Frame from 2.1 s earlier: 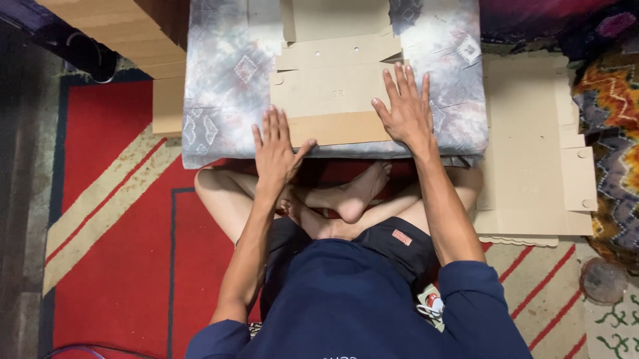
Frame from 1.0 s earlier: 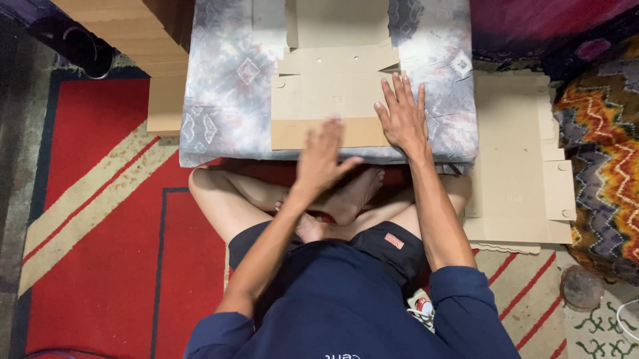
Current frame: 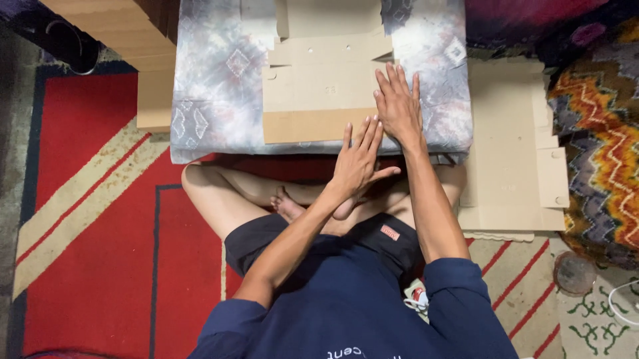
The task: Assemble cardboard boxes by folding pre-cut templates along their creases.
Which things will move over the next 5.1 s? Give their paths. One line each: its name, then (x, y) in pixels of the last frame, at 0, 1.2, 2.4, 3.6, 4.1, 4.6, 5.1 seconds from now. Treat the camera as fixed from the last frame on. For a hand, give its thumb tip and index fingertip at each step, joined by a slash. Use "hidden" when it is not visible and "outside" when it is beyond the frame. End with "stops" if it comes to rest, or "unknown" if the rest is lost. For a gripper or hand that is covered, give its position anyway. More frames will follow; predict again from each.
left hand: (393, 170)/(376, 124) (375, 170)/(352, 123) (355, 165)/(321, 116) (341, 168)/(310, 121) (320, 157)/(293, 120) (355, 166)/(341, 122) (376, 168)/(369, 121)

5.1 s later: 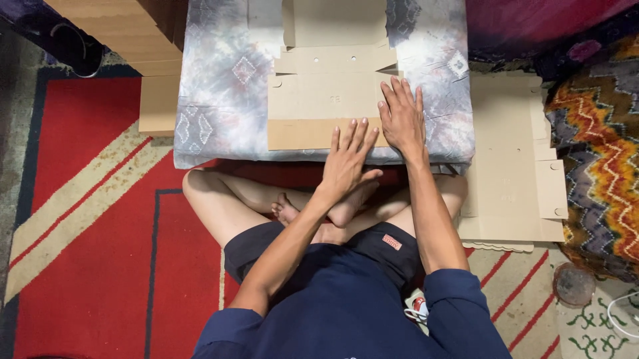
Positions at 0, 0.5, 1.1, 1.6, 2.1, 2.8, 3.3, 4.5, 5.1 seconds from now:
left hand: (380, 174)/(374, 128) (354, 173)/(340, 127) (347, 171)/(325, 125) (324, 172)/(307, 131) (355, 171)/(346, 130) (336, 168)/(319, 127) (368, 173)/(360, 130) (343, 163)/(315, 124) (323, 161)/(295, 119)

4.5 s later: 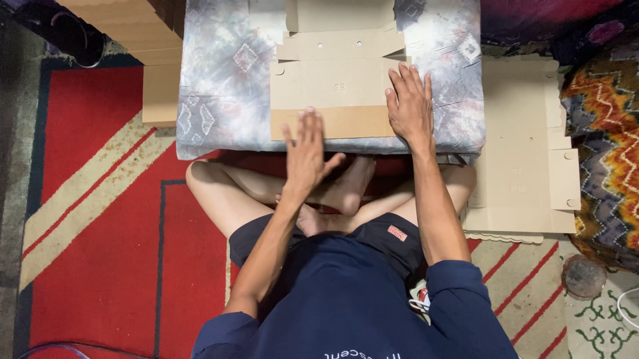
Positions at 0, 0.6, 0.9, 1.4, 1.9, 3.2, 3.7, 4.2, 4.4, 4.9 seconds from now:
flat pre-cut cardboard box template: (339, 66) (339, 63) (340, 64) (339, 63) (339, 60) (339, 52) (338, 49) (338, 48) stops
left hand: (348, 154)/(320, 113) (327, 151)/(298, 109) (372, 167)/(354, 119) (369, 161)/(344, 113) (339, 152)/(308, 107) (332, 152)/(299, 112) (356, 156)/(333, 115) (392, 167)/(377, 117) (351, 148)/(328, 106) (377, 170)/(361, 119)

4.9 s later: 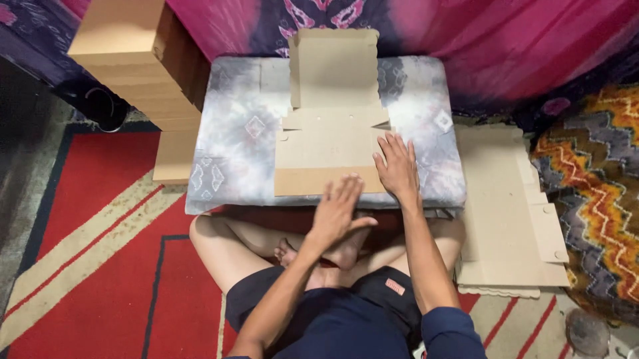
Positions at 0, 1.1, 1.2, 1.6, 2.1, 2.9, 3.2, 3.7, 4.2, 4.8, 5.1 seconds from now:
flat pre-cut cardboard box template: (334, 119) (335, 126) (335, 127) (335, 128) (337, 130) (337, 137) stops
left hand: (374, 225)/(358, 180) (388, 227)/(371, 180) (368, 221)/(350, 179) (381, 219)/(359, 177) (315, 171)/(297, 142) stops
right hand: (373, 154)/(378, 139) (374, 158)/(379, 142) (374, 158)/(379, 142) (374, 158)/(378, 142) (375, 159)/(379, 144) (354, 153)/(368, 130) (364, 141)/(376, 114) (350, 166)/(358, 144) (337, 172)/(341, 152) (330, 165)/(337, 143) (325, 160)/(332, 143)

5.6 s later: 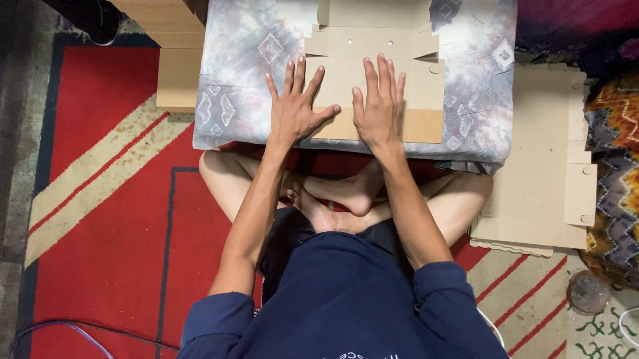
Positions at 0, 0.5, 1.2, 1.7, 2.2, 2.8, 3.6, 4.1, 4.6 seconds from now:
left hand: (339, 107)/(322, 65) (333, 98)/(322, 64) (315, 99)/(309, 66) (314, 100)/(309, 68) (305, 99)/(305, 67) (297, 107)/(303, 78) (294, 105)/(301, 76) (296, 111)/(262, 64) (262, 94)/(257, 69)
right hand: (354, 90)/(366, 62) (341, 99)/(351, 74) (328, 108)/(338, 79) (318, 89)/(325, 61) (317, 90)/(321, 64) (305, 79)/(306, 47) (275, 85)/(281, 53) (288, 90)/(306, 56) (279, 86)/(288, 56)

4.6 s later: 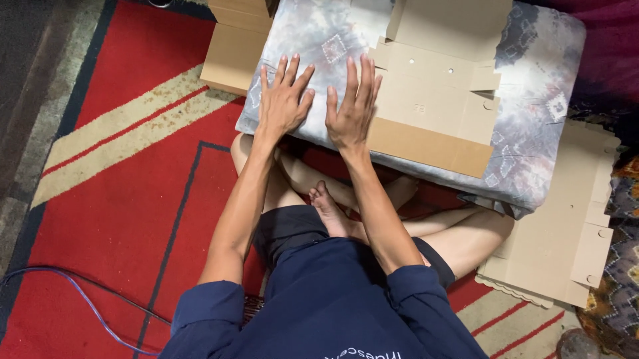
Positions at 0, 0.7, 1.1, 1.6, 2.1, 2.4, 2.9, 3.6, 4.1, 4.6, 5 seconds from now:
left hand: (313, 90)/(313, 65) (306, 86)/(311, 65) (308, 85)/(310, 66) (308, 86)/(310, 67) (308, 85)/(309, 67) (307, 86)/(309, 68) (372, 103)/(367, 75) (375, 119)/(371, 100) (387, 111)/(382, 96) (392, 114)/(381, 101) (402, 115)/(396, 99)
right hand: (336, 86)/(355, 60) (344, 86)/(343, 56) (337, 87)/(344, 58) (339, 88)/(344, 64) (360, 90)/(366, 65) (355, 100)/(363, 76) (400, 110)/(404, 93) (398, 110)/(403, 94) (399, 114)/(404, 96) (422, 118)/(427, 99) (418, 119)/(425, 101)

